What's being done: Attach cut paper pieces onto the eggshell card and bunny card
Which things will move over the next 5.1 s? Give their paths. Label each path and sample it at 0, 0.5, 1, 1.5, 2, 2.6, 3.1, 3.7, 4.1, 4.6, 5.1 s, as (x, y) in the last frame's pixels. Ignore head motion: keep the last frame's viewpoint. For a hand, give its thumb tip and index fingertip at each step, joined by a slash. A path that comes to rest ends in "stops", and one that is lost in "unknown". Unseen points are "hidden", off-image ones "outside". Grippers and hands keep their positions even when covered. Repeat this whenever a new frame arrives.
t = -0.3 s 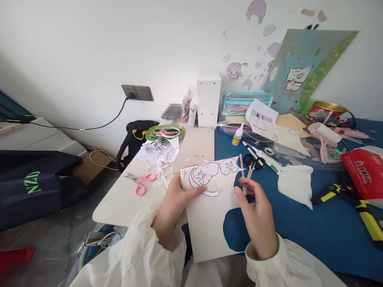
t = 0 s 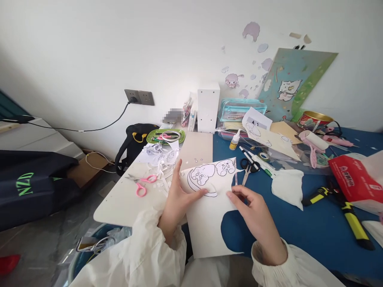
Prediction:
cut cream card with bunny drawings: (208, 206) (200, 206) (205, 203) (212, 210) (211, 209) (210, 208) (210, 211) (210, 213) (210, 213) (209, 213) (212, 209)
curved white paper strip: (202, 192) (197, 188) (201, 189) (209, 198) (210, 197) (210, 198) (210, 200) (208, 202) (209, 203) (207, 203) (211, 199)
left hand: (205, 186)/(183, 159) (201, 182)/(186, 162) (199, 179)/(201, 172) (206, 184)/(209, 179) (200, 179)/(206, 182) (199, 177)/(202, 180) (198, 177)/(200, 181) (200, 174)/(200, 186) (199, 174)/(197, 186) (201, 173)/(201, 182) (204, 176)/(206, 180)
right hand: (228, 190)/(227, 197) (206, 214)/(205, 193) (220, 197)/(234, 176) (225, 185)/(224, 190) (231, 182)/(228, 187) (229, 187)/(233, 199) (228, 189)/(228, 196) (227, 190)/(230, 200) (227, 190)/(231, 201) (226, 190)/(229, 200) (229, 187)/(230, 195)

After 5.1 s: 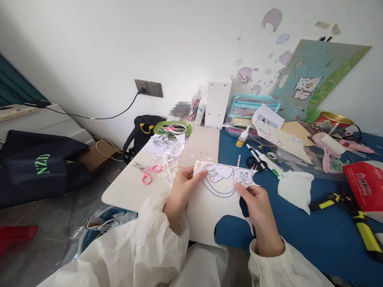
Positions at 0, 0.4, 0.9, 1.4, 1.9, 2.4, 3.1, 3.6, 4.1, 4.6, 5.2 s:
cut cream card with bunny drawings: (214, 203) (214, 202) (214, 200) (215, 200) (214, 201) (214, 202) (215, 204) (216, 204) (222, 199) (252, 202) (246, 182)
curved white paper strip: (215, 194) (214, 192) (214, 191) (214, 190) (212, 191) (211, 193) (211, 195) (212, 196) (219, 190) (247, 194) (254, 180)
left hand: (209, 170)/(210, 174) (206, 169)/(208, 173) (206, 169)/(208, 172) (205, 169)/(208, 174) (206, 167)/(208, 171) (209, 166)/(209, 173) (209, 168)/(208, 176) (209, 168)/(208, 177) (199, 162)/(198, 159) (188, 164)/(187, 169) (168, 166)/(163, 175)
right hand: (234, 184)/(233, 192) (231, 185)/(239, 200) (229, 187)/(229, 193) (229, 187)/(231, 196) (229, 188)/(233, 201) (233, 184)/(244, 201) (235, 184)/(239, 201) (237, 184)/(243, 203) (248, 183)/(246, 198) (271, 198)/(278, 197) (298, 186)/(309, 190)

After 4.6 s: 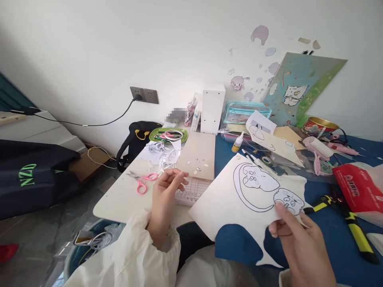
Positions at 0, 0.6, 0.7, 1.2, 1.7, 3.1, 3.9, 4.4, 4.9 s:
cut cream card with bunny drawings: (248, 209) (253, 197) stops
curved white paper strip: (244, 200) (251, 185) stops
left hand: (184, 172)/(183, 177) (164, 175)/(159, 184) (164, 174)/(158, 183) (166, 182)/(163, 187) (165, 182)/(163, 187) (164, 182)/(163, 186) (163, 183)/(163, 185) (163, 183)/(161, 187) (160, 182)/(159, 187)
right hand: (266, 203)/(273, 202) (292, 190)/(303, 194) (298, 192)/(307, 195) (196, 178)/(192, 175) (201, 163)/(200, 166) (207, 172)/(208, 174) (195, 152)/(205, 160) (194, 161)/(191, 161) (185, 176)/(184, 180)

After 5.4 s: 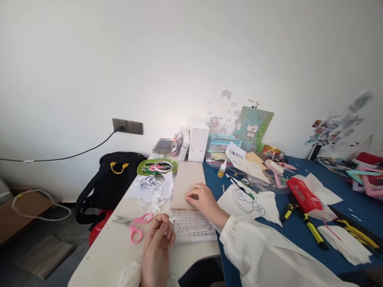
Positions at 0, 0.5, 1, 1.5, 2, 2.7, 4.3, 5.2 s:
cream card with eggshell drawings: (247, 166) (246, 162) (263, 150) (256, 168) (249, 164) (272, 162) (262, 173) (259, 173)
printed reference picture: (237, 151) (237, 151) (249, 150) (224, 143) (218, 131) (176, 142) (194, 145) (192, 149)
left hand: (170, 217)/(168, 223) (174, 217)/(169, 219) (207, 185)/(199, 182) (237, 151)/(237, 150) (227, 150)/(226, 140) (173, 137)/(172, 136) (186, 140)/(184, 138) unknown
right hand: (187, 197)/(185, 199) (249, 174)/(251, 165) (274, 163)/(269, 160) (270, 183)/(261, 177) (291, 167)/(275, 170) (293, 174)/(290, 172) (276, 183)/(276, 182) (272, 186)/(273, 182)

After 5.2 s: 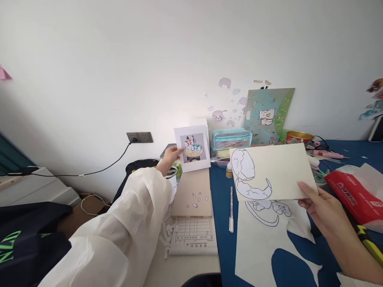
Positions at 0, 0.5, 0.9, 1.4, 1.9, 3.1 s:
cream card with eggshell drawings: (272, 172) (272, 173) (272, 173) (270, 175) (270, 176) (245, 189)
right hand: (291, 188)/(295, 182) (294, 187)/(296, 183) (292, 192)/(296, 183) (291, 195)/(295, 183) (289, 195)/(293, 184) (343, 223)/(294, 214)

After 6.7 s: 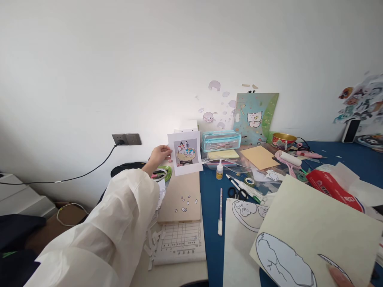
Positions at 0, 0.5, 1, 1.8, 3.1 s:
cut cream card with bunny drawings: (241, 243) (241, 243) (241, 243) (238, 241) (215, 184)
curved white paper strip: (241, 223) (241, 223) (241, 223) (239, 219) (214, 189)
cream card with eggshell drawings: hidden hidden (319, 247) (335, 247) (341, 218)

